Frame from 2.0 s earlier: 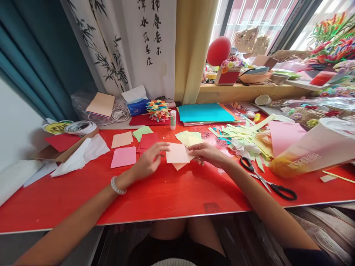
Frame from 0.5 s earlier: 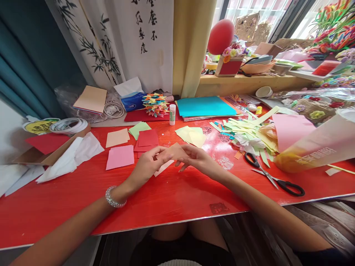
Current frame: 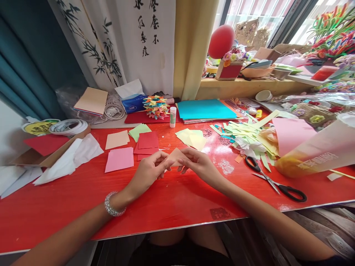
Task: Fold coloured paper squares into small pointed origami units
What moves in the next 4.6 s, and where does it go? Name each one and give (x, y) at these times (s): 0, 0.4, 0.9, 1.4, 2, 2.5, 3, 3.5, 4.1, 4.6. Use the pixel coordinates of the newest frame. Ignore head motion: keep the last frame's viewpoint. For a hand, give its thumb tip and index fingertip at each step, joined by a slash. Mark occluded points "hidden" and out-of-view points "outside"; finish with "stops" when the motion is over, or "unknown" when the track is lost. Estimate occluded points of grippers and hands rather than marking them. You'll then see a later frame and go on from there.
peach paper square with creases: (176, 157) (176, 159) (176, 160) (176, 160) (172, 151) (173, 152) (169, 148) (172, 150) (175, 152) (170, 162)
left hand: (173, 161)/(171, 164) (173, 160)/(170, 166) (173, 160)/(169, 167) (174, 164)/(171, 169) (169, 156)/(168, 162) (170, 156)/(169, 162) (165, 150)/(161, 157) (167, 153)/(163, 160) (164, 151)/(163, 157) (164, 152)/(165, 145)
right hand: (178, 159)/(176, 158) (178, 159)/(176, 160) (179, 157)/(178, 161) (177, 159)/(177, 161) (168, 158)/(173, 171) (175, 150)/(181, 168) (190, 139)/(186, 143) (180, 151)/(183, 160) (182, 146)/(181, 159) (174, 168)/(176, 173)

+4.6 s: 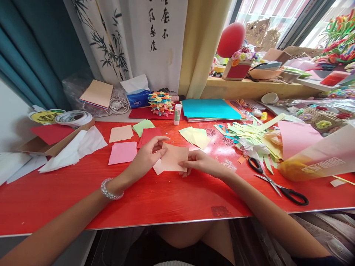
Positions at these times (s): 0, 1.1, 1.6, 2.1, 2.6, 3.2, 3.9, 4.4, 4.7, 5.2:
peach paper square with creases: (174, 158) (179, 149) (178, 149) (177, 154) (176, 154) (172, 156) (174, 157) (175, 158) (175, 153) (174, 149)
left hand: (169, 148)/(170, 141) (172, 152)/(173, 154) (177, 151)/(174, 153) (178, 153)/(172, 162) (176, 153)/(174, 157) (171, 149)/(170, 156) (173, 151)/(171, 157) (181, 155)/(176, 152) (185, 160)/(178, 149) (180, 154)/(174, 152)
right hand: (178, 164)/(180, 169) (183, 148)/(177, 151) (180, 150)/(182, 157) (180, 150)/(182, 159) (179, 154)/(178, 160) (180, 152)/(177, 148) (183, 150)/(182, 157) (184, 149)/(185, 157) (186, 147)/(187, 158) (182, 152)/(187, 163)

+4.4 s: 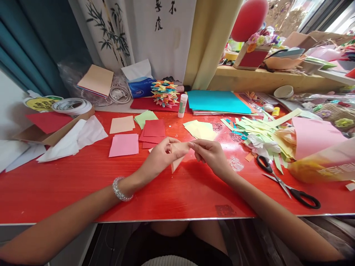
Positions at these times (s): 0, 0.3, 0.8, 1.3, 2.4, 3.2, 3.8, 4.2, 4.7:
peach paper square with creases: (179, 153) (180, 148) (179, 144) (177, 143) (175, 138) (177, 134) (178, 141) (177, 143) (177, 144)
left hand: (186, 150)/(180, 146) (190, 156)/(182, 144) (185, 149)/(179, 147) (182, 146)/(178, 144) (186, 145)/(181, 149) (178, 141)/(176, 147) (187, 154)/(184, 153) (177, 143)/(176, 154) (173, 139)/(178, 149)
right hand: (190, 144)/(190, 152) (192, 142)/(192, 153) (187, 147)/(192, 159) (183, 149)/(186, 158) (181, 142)/(186, 155) (181, 146)/(188, 159) (184, 148)/(186, 158) (178, 157)/(181, 165) (178, 156)/(177, 164)

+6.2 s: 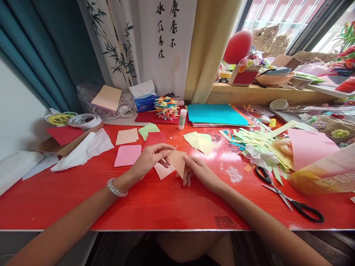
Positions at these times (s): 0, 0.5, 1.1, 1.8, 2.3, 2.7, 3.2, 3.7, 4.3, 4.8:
peach paper square with creases: (177, 162) (178, 156) (177, 161) (184, 149) (182, 151) (182, 152) (176, 161) (180, 157) (182, 158) (178, 164)
left hand: (173, 151)/(176, 149) (174, 156)/(175, 151) (171, 151)/(178, 142) (178, 168)/(182, 156) (180, 154)/(177, 156) (173, 153)/(177, 147) (175, 150)/(178, 144) (179, 156)/(182, 153) (177, 156)/(185, 153) (179, 154)/(179, 159)
right hand: (182, 155)/(178, 166) (185, 154)/(177, 159) (178, 162)/(178, 167) (188, 153)/(186, 158) (182, 159)/(175, 161) (182, 158)/(176, 155) (181, 159)/(177, 159) (185, 155)/(181, 155) (188, 152)/(183, 146) (184, 155)/(186, 160)

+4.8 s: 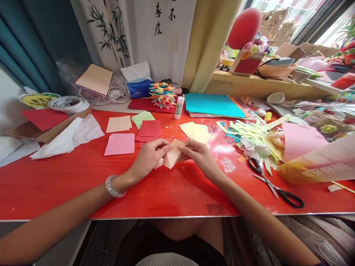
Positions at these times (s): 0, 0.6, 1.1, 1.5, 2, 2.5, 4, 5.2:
peach paper square with creases: (173, 154) (172, 159) (174, 158) (174, 155) (177, 163) (177, 166) (181, 159) (181, 156)
left hand: (175, 143)/(174, 149) (175, 144)/(174, 148) (174, 143)/(174, 148) (177, 149)/(171, 157) (181, 156)/(173, 164) (179, 152)/(177, 159) (181, 154)/(178, 161) (179, 152)/(172, 161)

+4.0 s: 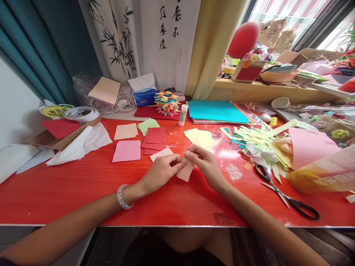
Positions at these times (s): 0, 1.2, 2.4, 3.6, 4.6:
peach paper square with creases: (186, 167) (187, 164) (186, 154) (182, 162) (183, 165)
left hand: (186, 162)/(183, 169) (184, 159)/(178, 169) (180, 157)/(179, 162) (180, 157)/(182, 146) (182, 153)/(186, 151)
right hand: (185, 152)/(187, 158) (189, 149)/(189, 154) (195, 145)/(191, 149) (190, 151)/(186, 142) (189, 148)/(186, 155)

